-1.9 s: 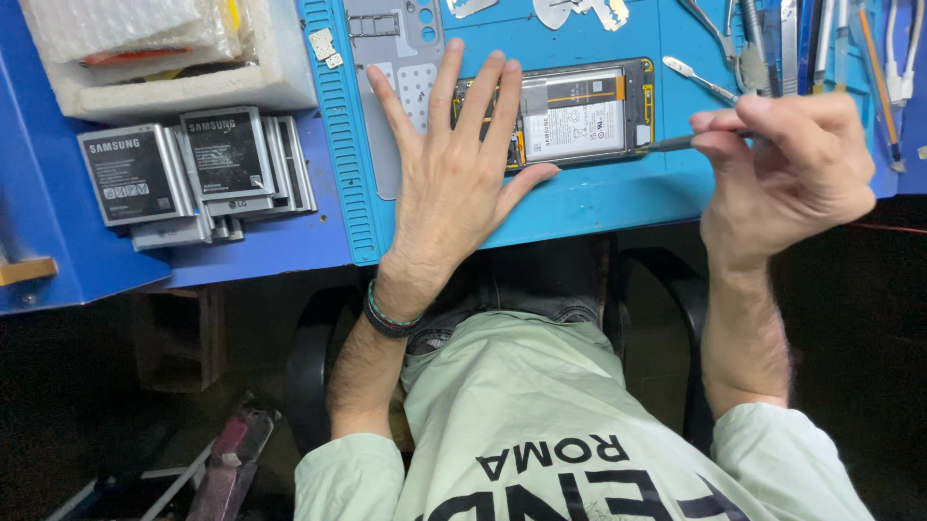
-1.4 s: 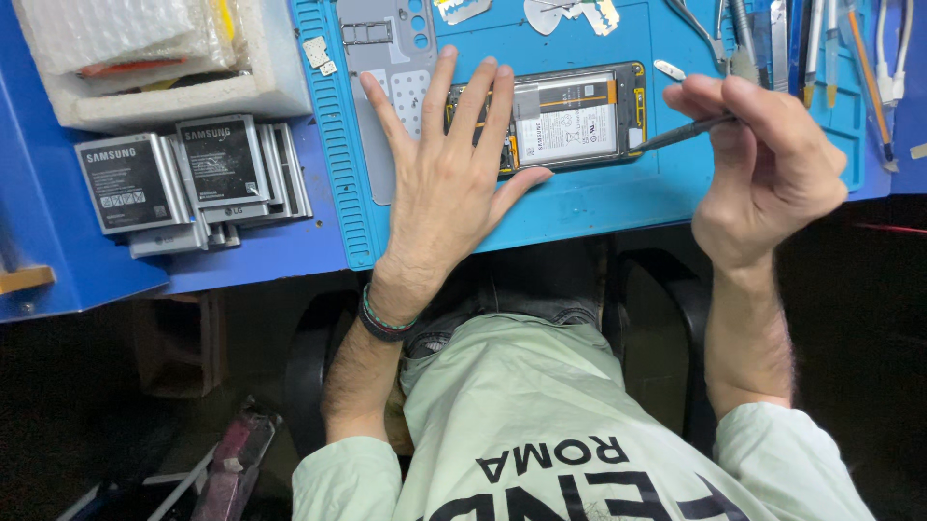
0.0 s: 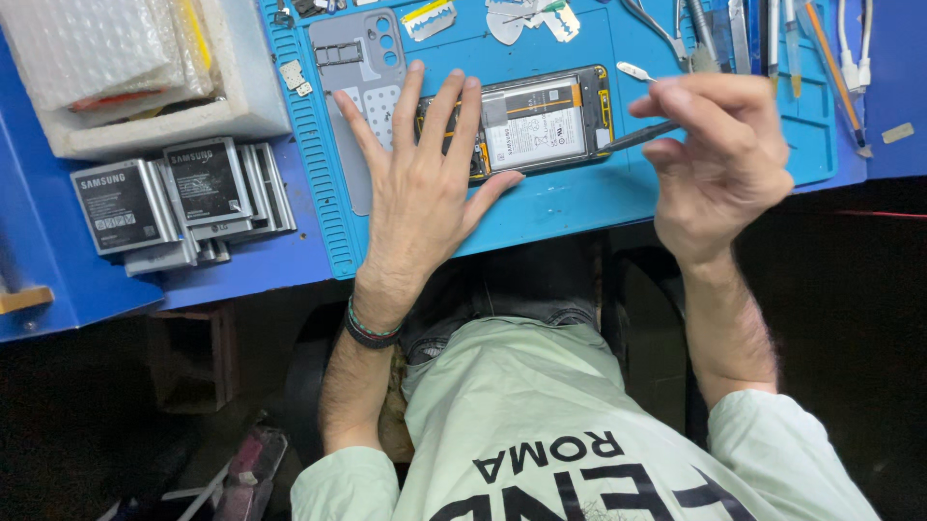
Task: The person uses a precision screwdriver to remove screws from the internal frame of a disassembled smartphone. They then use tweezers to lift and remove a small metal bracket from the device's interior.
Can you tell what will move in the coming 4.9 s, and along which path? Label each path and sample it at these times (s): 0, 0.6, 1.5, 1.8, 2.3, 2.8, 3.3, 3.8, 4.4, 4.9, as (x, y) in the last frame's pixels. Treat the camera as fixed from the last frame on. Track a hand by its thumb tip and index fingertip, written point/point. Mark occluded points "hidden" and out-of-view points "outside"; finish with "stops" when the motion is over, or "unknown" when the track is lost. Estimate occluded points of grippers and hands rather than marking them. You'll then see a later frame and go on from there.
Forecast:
precision screwdriver: (666, 127) (679, 122) (703, 124) (703, 122) (699, 123) (694, 125) (714, 95) (699, 56) (665, 59) (653, 68)
left hand: (529, 174)/(475, 84) (593, 134)/(574, 147) (604, 126)/(592, 144) (610, 124)/(597, 136) (591, 114)/(587, 120) (328, 92)/(347, 102) (497, 131)/(512, 150) (586, 181)/(565, 86) stops
right hand: (656, 138)/(670, 96) (679, 143)/(698, 79) (732, 104)/(788, 69) (734, 100)/(791, 67) (729, 99)/(797, 67) (726, 101)/(800, 66) (742, 65)/(802, 51) (725, 34)/(779, 25) (674, 38)/(729, 35) (659, 56)/(713, 45)

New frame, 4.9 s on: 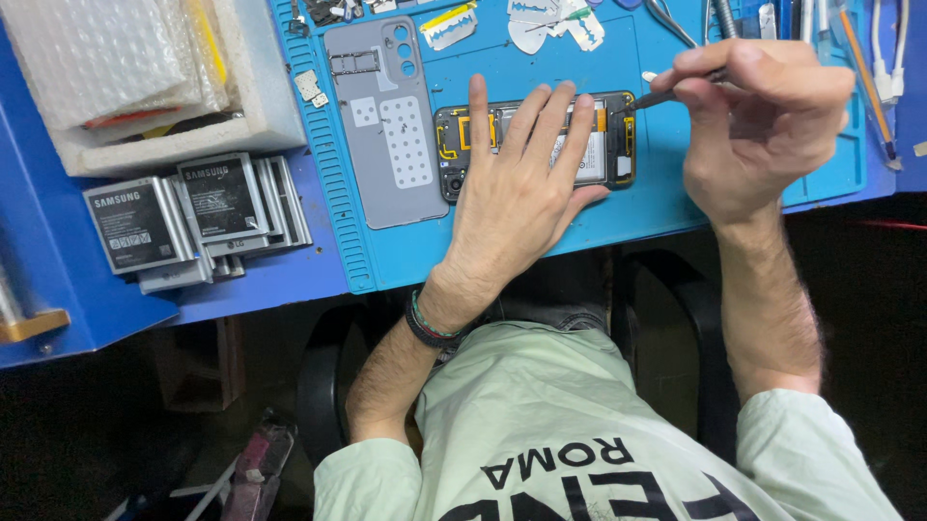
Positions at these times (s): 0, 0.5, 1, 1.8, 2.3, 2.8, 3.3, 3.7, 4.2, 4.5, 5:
precision screwdriver: (687, 87) (676, 89) (667, 90) (668, 83) (661, 87) (664, 89) (672, 73) (675, 79) (729, 99) (733, 100) (761, 70)
left hand: (606, 195)/(586, 97) (607, 192)/(587, 99) (608, 191)/(586, 101) (607, 204)/(590, 97) (613, 98)/(595, 103) (596, 85)/(594, 101) (589, 84)/(592, 102) (577, 82)/(592, 101) (608, 70)/(603, 101) (492, 92)/(518, 99) (360, 121)/(367, 114)
right hand: (693, 74)/(753, 67) (650, 75)/(716, 74) (684, 55)/(701, 47) (702, 45)/(682, 16) (698, 56)/(683, 25) (685, 62)/(707, 21) (715, 51)/outside (687, 80)/(703, 2) (774, 57)/(831, 16) (777, 60)/(868, 11) (805, 41)/(861, 13)

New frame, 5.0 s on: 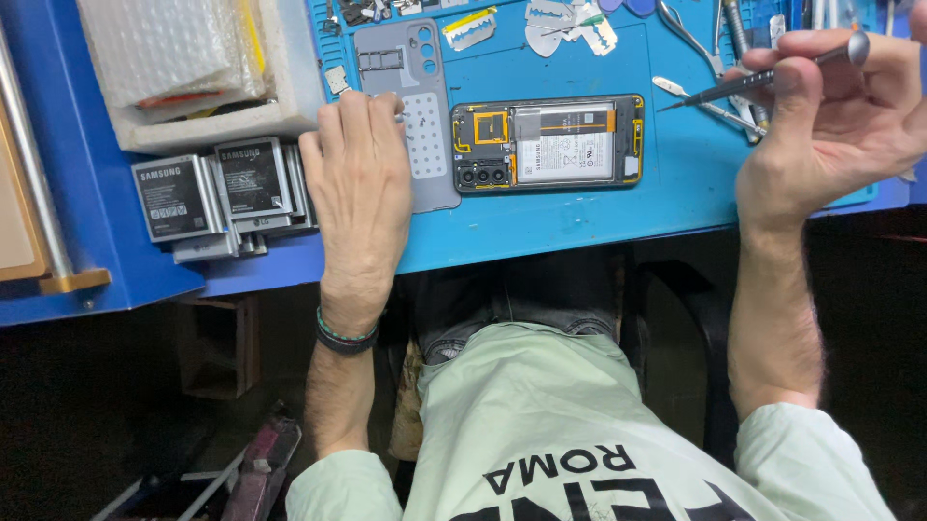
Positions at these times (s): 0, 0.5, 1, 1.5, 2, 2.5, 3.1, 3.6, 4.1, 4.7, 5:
precision screwdriver: (759, 80) (712, 68) (689, 66) (675, 75) (691, 62) (688, 75) (687, 74) (684, 53) (699, 73) (702, 74) (744, 60)
left hand: (381, 118)/(388, 112) (613, 194)/(593, 95) (648, 113)/(654, 35) (689, 96)/(692, 59) (620, 223)/(599, 132) (625, 246)/(609, 146) (622, 241)/(609, 147) stops
right hand: (800, 52)/(855, 27) (741, 44)/(805, 46) (685, 35)/(753, 35) (690, 42)/(742, 50) (717, 36)/(748, 29) (691, 32)/(727, 18) (704, 23)/(732, 17) (717, 49)/outside (709, 37)/(750, 8) (698, 46)/(745, 11) (775, 39)/(840, 4)

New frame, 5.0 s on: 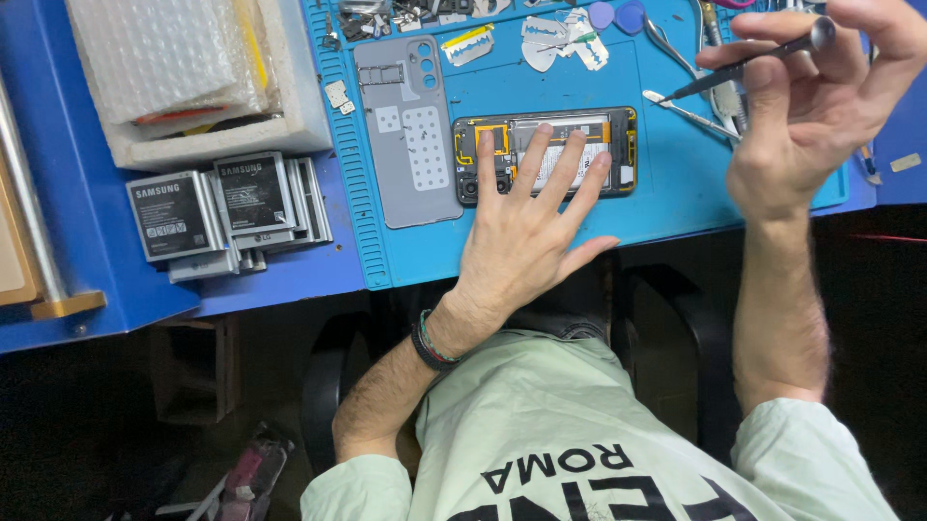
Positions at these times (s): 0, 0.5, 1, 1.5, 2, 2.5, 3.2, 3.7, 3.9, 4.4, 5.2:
precision screwdriver: (739, 68) hidden hidden hidden hidden (692, 29) (597, 141) (576, 121) (569, 132) (560, 128) (566, 133)
opened smartphone with exposed battery: (546, 156) (546, 156) (546, 156) (546, 156) (538, 158) (552, 150) (564, 142) stops
left hand: (617, 242)/(606, 154) (617, 242)/(605, 155) (615, 241)/(604, 156) (615, 242)/(597, 157) (613, 240)/(591, 168) (531, 211)/(521, 121) (536, 199)/(491, 86) (537, 193)/(490, 102) (535, 192)/(491, 107) (537, 195)/(491, 111) (567, 148)/(570, 110)
right hand: (765, 49)/(828, 17) (687, 81)/(655, 97) (659, 93)/(666, 106) (631, 64)/(611, 61) (434, 108)/(412, 107) (703, 30)/(695, 20) (600, 134)/(663, 125) (586, 106)/(635, 89) (576, 123)/(614, 107) (581, 125)/(608, 106) (567, 110)/(582, 99)

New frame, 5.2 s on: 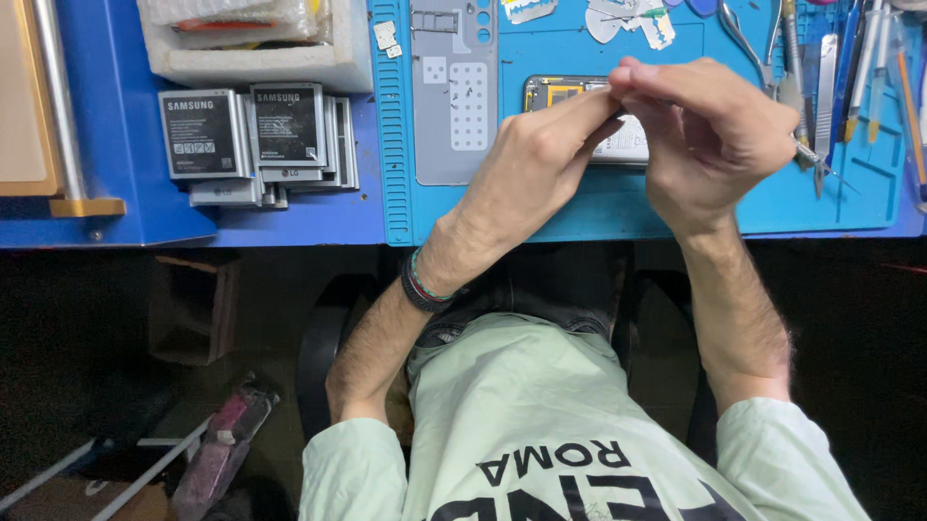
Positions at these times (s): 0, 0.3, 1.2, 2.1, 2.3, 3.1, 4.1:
precision screwdriver: (623, 110) (612, 115) (619, 94) (614, 100) (623, 107) (620, 91) (617, 95)
left hand: (618, 128)/(630, 87) (640, 123)/(615, 89) (589, 170)/(536, 77) stops
right hand: (631, 84)/(651, 73) (606, 88)/(640, 72) (644, 88)/(638, 39) (637, 74)/(633, 42) (631, 76)/(655, 50) (662, 67)/(643, 29) (629, 95)/(650, 37)

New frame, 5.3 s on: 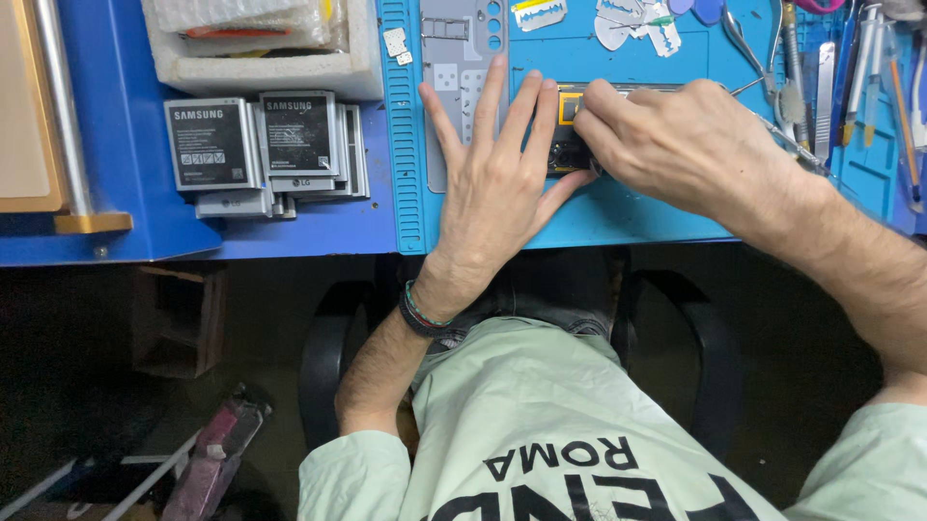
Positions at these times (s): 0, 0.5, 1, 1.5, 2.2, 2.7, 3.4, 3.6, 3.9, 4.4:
precision screwdriver: (742, 88) (628, 115) (479, 83) (540, 71) (660, 47) (653, 52) (645, 53) (648, 59) (646, 59) (646, 35)
left hand: (590, 177)/(550, 83) (596, 177)/(562, 91) (609, 191)/(602, 154) (601, 165)/(544, 80) stops
right hand: (621, 118)/(620, 133) (627, 77)/(619, 74) (509, 52)/(481, 55) unknown

